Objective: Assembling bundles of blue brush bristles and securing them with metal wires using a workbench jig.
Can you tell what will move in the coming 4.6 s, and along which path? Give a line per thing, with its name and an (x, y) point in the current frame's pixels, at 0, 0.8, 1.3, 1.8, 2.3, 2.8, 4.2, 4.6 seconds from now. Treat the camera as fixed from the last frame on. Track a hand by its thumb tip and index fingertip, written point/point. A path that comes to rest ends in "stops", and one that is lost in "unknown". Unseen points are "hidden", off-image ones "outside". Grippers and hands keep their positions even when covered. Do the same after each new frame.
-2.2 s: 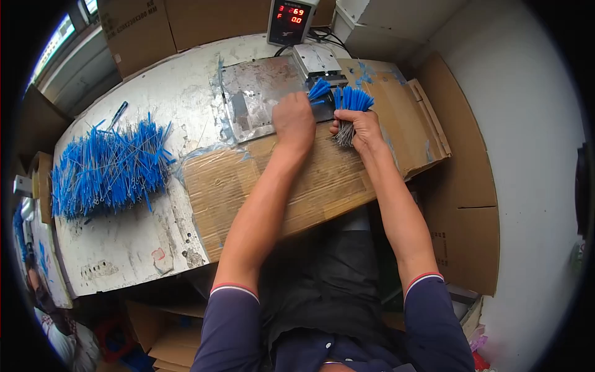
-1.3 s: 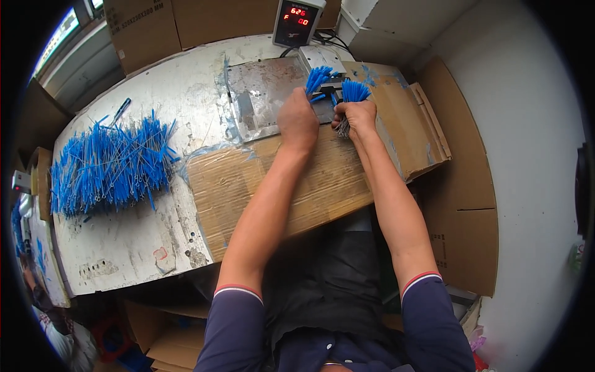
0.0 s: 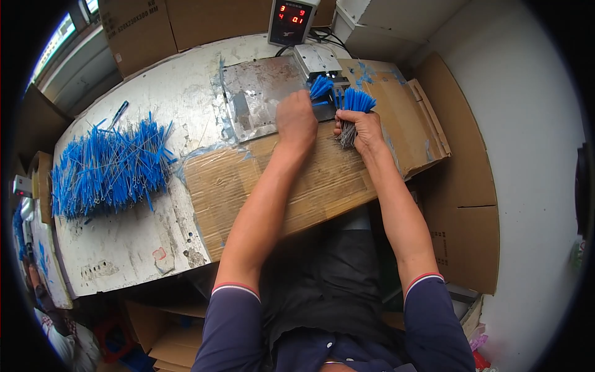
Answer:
thick bundle of blue wire-stemmed brushes: (353, 113) (347, 106) (350, 107) (352, 110) (348, 102) stops
left hand: (304, 104)/(306, 99) (298, 98)/(298, 91) (303, 102)/(303, 97) (306, 106)/(307, 102) (296, 100)/(297, 91) (301, 102)/(304, 92) (297, 98)/(297, 92) (302, 102)/(305, 94)

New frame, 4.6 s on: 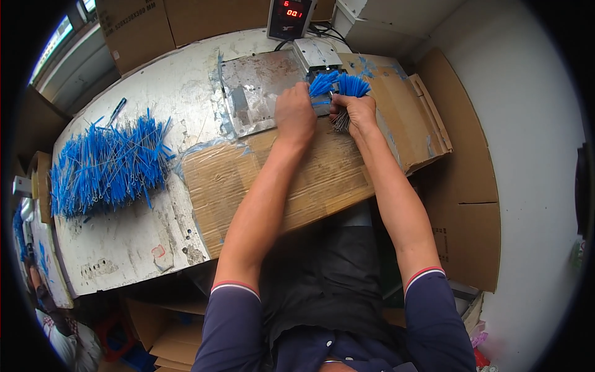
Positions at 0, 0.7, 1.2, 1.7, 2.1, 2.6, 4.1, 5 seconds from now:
small bundle of blue brushes: (319, 86) (322, 91) (309, 82) (314, 82) (318, 85) (321, 90) (317, 84) (305, 79)
left hand: (302, 96)/(305, 88) (303, 101)/(306, 94) (294, 95)/(297, 86) (300, 95)/(301, 87) (302, 99)/(305, 88) (303, 102)/(306, 93) (302, 96)/(303, 89) (293, 93)/(292, 84)

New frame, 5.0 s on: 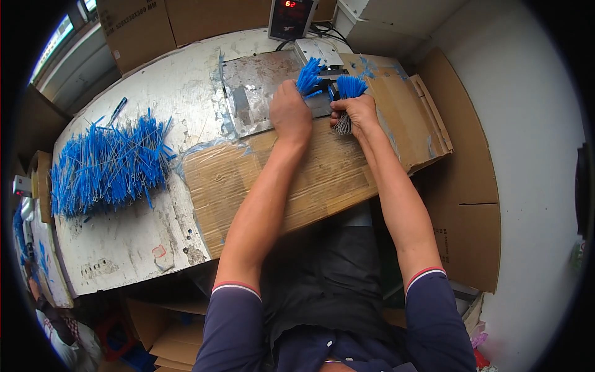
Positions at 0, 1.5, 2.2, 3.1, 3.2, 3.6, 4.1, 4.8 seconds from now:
small bundle of blue brushes: (307, 79) (321, 90) (315, 82) (332, 92) (332, 92) (325, 69) (311, 67) (307, 74)
thick bundle of blue wire-stemmed brushes: (349, 99) (352, 106) (347, 97) (360, 103) (362, 100) (376, 100) (372, 102) (371, 103)
left hand: (295, 93)/(294, 85) (304, 101)/(306, 93) (301, 93)/(301, 87) (313, 99)/(312, 94) (317, 99)/(315, 95) (318, 84)/(309, 76) (311, 85)/(301, 75) (307, 85)/(299, 78)
right hand: (333, 103)/(336, 104) (338, 105)/(340, 104) (332, 100)/(335, 101) (342, 101)/(345, 98) (349, 99)/(350, 97) (363, 97)/(361, 98) (361, 97)/(358, 100) (357, 99)/(355, 100)

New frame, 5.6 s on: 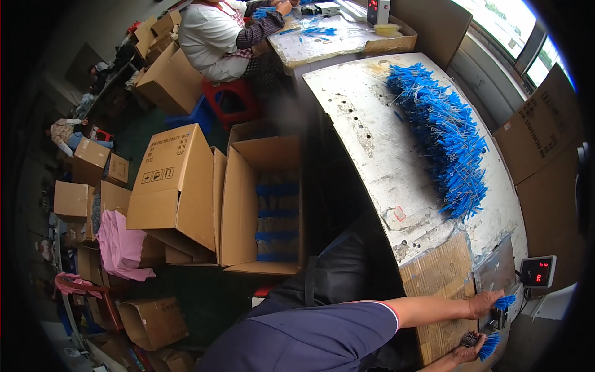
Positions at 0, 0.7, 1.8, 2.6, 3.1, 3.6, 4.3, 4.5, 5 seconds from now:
small bundle of blue brushes: (503, 303) (484, 295) (323, 215) (202, 104) (345, 220) (401, 265) (347, 237) (243, 222) (403, 272)
thick bundle of blue wire-stemmed brushes: (482, 345) (486, 335) (487, 339) (479, 347) hidden hidden (485, 342) (481, 326) (481, 337)
left hand: (493, 304)/(501, 297) (474, 301)/(481, 292) (326, 221)/(328, 224) (205, 109)/(208, 115) (345, 225)/(340, 222) (399, 272)/(397, 271) (349, 247)/(351, 249) (278, 221)/(277, 223) (408, 279)/(412, 277)
right hand: (484, 335)/(483, 334) (488, 325)/(487, 324) (487, 329)/(480, 332) (485, 334)/(478, 337) (486, 328)/(481, 328) (517, 291)/(513, 291) (485, 332)/(484, 332) (482, 329)/(483, 329) (478, 327)/(478, 332)

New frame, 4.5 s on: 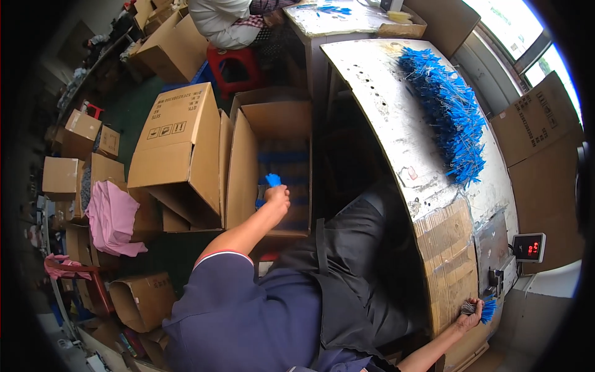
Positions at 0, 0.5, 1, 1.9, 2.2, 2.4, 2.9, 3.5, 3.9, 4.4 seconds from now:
small bundle of blue brushes: (273, 182) (429, 231) (502, 251) (497, 284) (493, 292) (493, 292) (499, 281) (502, 277) (500, 283) (495, 290)
left hand: (308, 185)/(307, 187) (432, 239)/(435, 238) (501, 258)/(499, 259) (492, 275)/(496, 277) (489, 282)/(494, 284) (488, 282)/(493, 284) (491, 278)/(495, 276) (498, 273)/(500, 272) (495, 277)/(499, 276) (489, 280)/(494, 281)
right hand: (483, 313)/(483, 313) (481, 306)/(481, 311) (485, 305)/(484, 307) (489, 306)/(486, 306) (489, 308)/(487, 308) (487, 308)/(486, 310) (484, 309)/(483, 310) (486, 303)/(486, 304) (491, 303)/(489, 304) (485, 308)/(485, 310)

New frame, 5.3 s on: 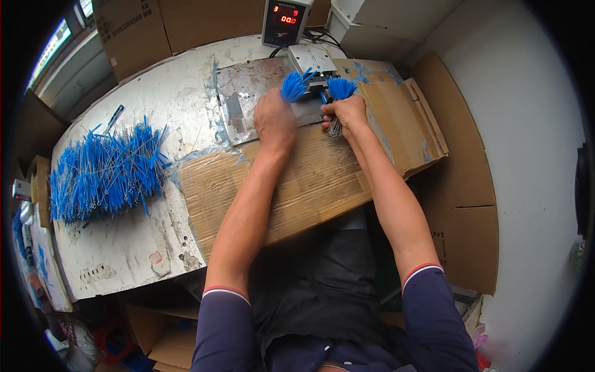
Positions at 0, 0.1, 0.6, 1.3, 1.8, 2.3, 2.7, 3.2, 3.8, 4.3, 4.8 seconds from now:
small bundle of blue brushes: (294, 87) (295, 88) (306, 94) (304, 93) (302, 90) (300, 89) (284, 85) (289, 83) (308, 94) (312, 98) (298, 88)
thick bundle of blue wire-stemmed brushes: (338, 100) (338, 100) (345, 108) (351, 112) (327, 118) (328, 122) (345, 107) (343, 102) (344, 109) (343, 113) (326, 117)
left hand: (284, 100)/(280, 94) (284, 100)/(281, 93) (292, 104)/(292, 102) (291, 107)/(290, 101) (296, 102)/(293, 94) (302, 99)/(296, 93) (286, 94)/(283, 93) (284, 94)/(279, 90) (293, 109)/(295, 96) (294, 110)/(296, 104) (299, 98)/(296, 91)
right hand: (322, 108)/(328, 107) (321, 106)/(327, 107) (331, 104)/(333, 106) (339, 107)/(340, 110) (316, 116)/(316, 117) (312, 122)/(315, 118) (326, 108)/(332, 107) (325, 105)/(330, 105) (331, 105)/(333, 106) (328, 111)/(331, 111) (311, 116)/(315, 112)

